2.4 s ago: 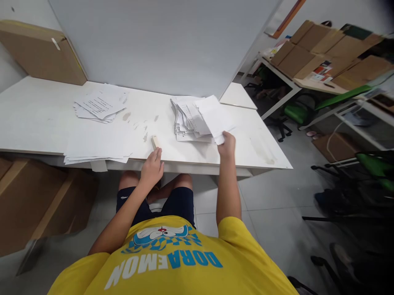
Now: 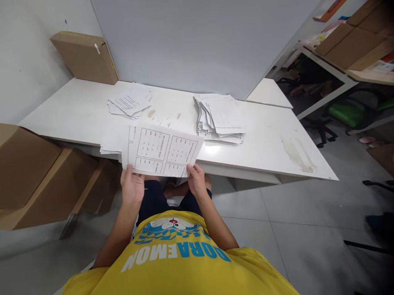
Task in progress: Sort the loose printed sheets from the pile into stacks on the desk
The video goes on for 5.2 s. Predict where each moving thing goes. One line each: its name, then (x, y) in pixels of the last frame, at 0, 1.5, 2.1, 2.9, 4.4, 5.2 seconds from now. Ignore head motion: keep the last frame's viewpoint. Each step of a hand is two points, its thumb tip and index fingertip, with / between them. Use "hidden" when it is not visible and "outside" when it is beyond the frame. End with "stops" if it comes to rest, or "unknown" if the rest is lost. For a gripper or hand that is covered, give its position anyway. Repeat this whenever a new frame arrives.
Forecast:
sheet printed with grids: (165, 152) (187, 166) (202, 169) (206, 164) hidden (231, 118)
sheet printed with grids: (129, 146) (127, 133) (134, 137) (134, 137) (134, 138) (138, 157)
left hand: (130, 164)/(131, 158) (112, 143)/(101, 140) (179, 162)/(181, 162) (181, 158)/(179, 148) (153, 146)/(149, 133) (134, 169)/(140, 162)
right hand: (188, 165)/(185, 162) (211, 169)/(211, 166) (222, 174)/(223, 168) (225, 163)/(222, 159) unknown

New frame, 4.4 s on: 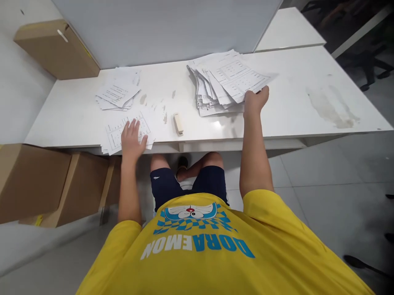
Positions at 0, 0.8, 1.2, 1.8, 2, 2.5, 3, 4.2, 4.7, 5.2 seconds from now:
sheet printed with grids: (126, 134) (137, 151) (149, 141) (153, 147) (170, 146) (193, 151) (206, 141) (246, 66) (232, 77) (232, 81)
sheet printed with grids: hidden hidden hidden hidden hidden hidden hidden (127, 130) (127, 135) (88, 158)
left hand: (149, 137)/(142, 124) (137, 163)/(141, 155) (131, 160)/(129, 153) (135, 163)/(136, 160) (142, 156)/(146, 151) (172, 145)/(165, 135) (179, 138)/(184, 128) (175, 138)/(182, 128) (139, 153)/(144, 144) (104, 157)/(102, 153)

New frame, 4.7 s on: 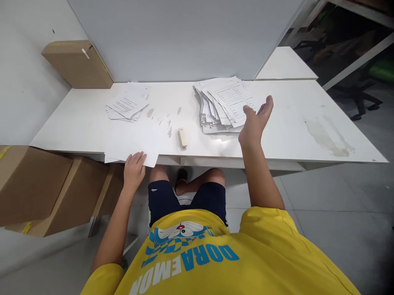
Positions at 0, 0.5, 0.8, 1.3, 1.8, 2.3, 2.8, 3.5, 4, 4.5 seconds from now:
sheet printed with grids: (134, 146) (93, 165) (100, 177) (117, 173) (146, 169) (166, 175) (197, 173) (211, 161) (214, 158) (214, 156)
white paper sheet: hidden (143, 138) (130, 142) (125, 142) hidden hidden hidden hidden hidden hidden
left hand: (143, 164)/(148, 155) (108, 165)/(106, 160) (100, 186)/(91, 183) (104, 180)/(98, 173) (126, 165)/(130, 155) (148, 162)/(143, 152) (177, 163)/(180, 154) (178, 152)/(180, 147) (180, 150)/(187, 138) (178, 151)/(185, 141)
right hand: (246, 105)/(262, 92) (151, 159)/(147, 149) (149, 154)/(149, 156) (148, 147)/(144, 151) (166, 160)/(164, 161) (176, 166)/(170, 160) (204, 170)/(202, 160) (214, 164)/(217, 155) (218, 160)/(220, 152) (217, 159)/(220, 152)

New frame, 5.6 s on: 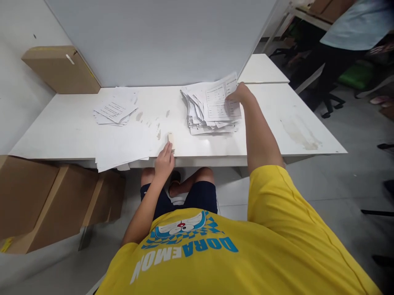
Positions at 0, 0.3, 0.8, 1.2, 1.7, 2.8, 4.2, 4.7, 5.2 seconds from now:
sheet printed with grids: (222, 99) (217, 105) (223, 108) stops
blank white sheet: hidden (123, 146) (124, 147) (129, 147) (141, 163) (162, 181) (199, 167) stops
left hand: (172, 155)/(173, 144) (159, 156)/(156, 144) (145, 161)/(147, 161) (113, 161)/(119, 157) (117, 180)/(123, 177) (141, 179)/(136, 168) (169, 157)/(168, 151) (171, 158)/(171, 151) (173, 158)/(178, 147)
right hand: (226, 101)/(235, 89) (220, 95)/(223, 89) (179, 164)/(173, 163) (165, 170)/(161, 171) (158, 168)/(158, 164) (179, 179)/(178, 175) (215, 165)/(215, 156) (216, 164)/(217, 154) (217, 163)/(217, 154)

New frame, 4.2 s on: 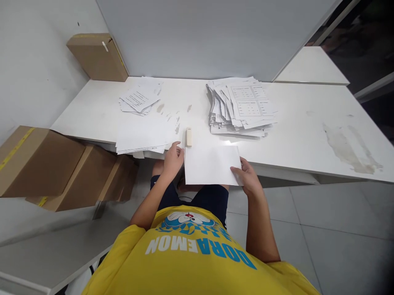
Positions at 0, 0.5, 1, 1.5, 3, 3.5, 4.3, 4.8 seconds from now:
blank white sheet: (213, 165) (215, 165) (215, 162) (215, 161) (250, 105) (245, 100) (249, 104) (249, 104)
white sheet with faint print: hidden hidden hidden hidden hidden (140, 132) (143, 142) (162, 158)
left hand: (183, 150)/(182, 143) (184, 151)/(185, 144) (186, 151)/(194, 141) (183, 152)/(193, 143) (157, 155)/(159, 144) (154, 151)/(157, 143) (129, 153)/(127, 153) (140, 147)/(138, 152)
right hand: (230, 166)/(232, 157) (232, 165)/(234, 155) (233, 164)/(235, 154) (232, 162)/(234, 153) (249, 117)/(264, 111) (248, 111)/(269, 119) (173, 150)/(176, 138) (175, 158)/(170, 151)

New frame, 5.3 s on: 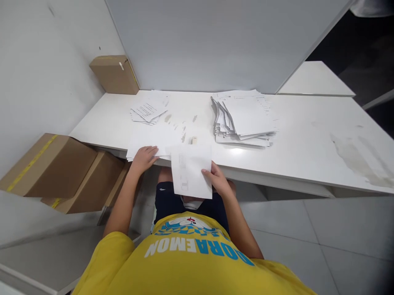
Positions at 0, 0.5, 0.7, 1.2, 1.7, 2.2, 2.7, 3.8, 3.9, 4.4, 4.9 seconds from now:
white sheet with faint print: (191, 170) (197, 164) (200, 153) (198, 148) (196, 142) (194, 176) hidden hidden hidden hidden hidden
sheet printed with grids: (148, 143) (139, 141) (150, 152) (183, 167) (188, 165) (178, 154) (232, 140) (244, 142) (243, 142) (242, 143) (223, 176)
left hand: (157, 156)/(159, 151) (121, 153)/(127, 149) (136, 157)/(145, 149) (161, 173)/(165, 164) (170, 170)/(172, 163) (157, 160)/(158, 160) (191, 144)/(183, 138) (216, 141)/(213, 136) (217, 142)/(214, 138) (218, 143)/(217, 139) (203, 174)/(201, 172)

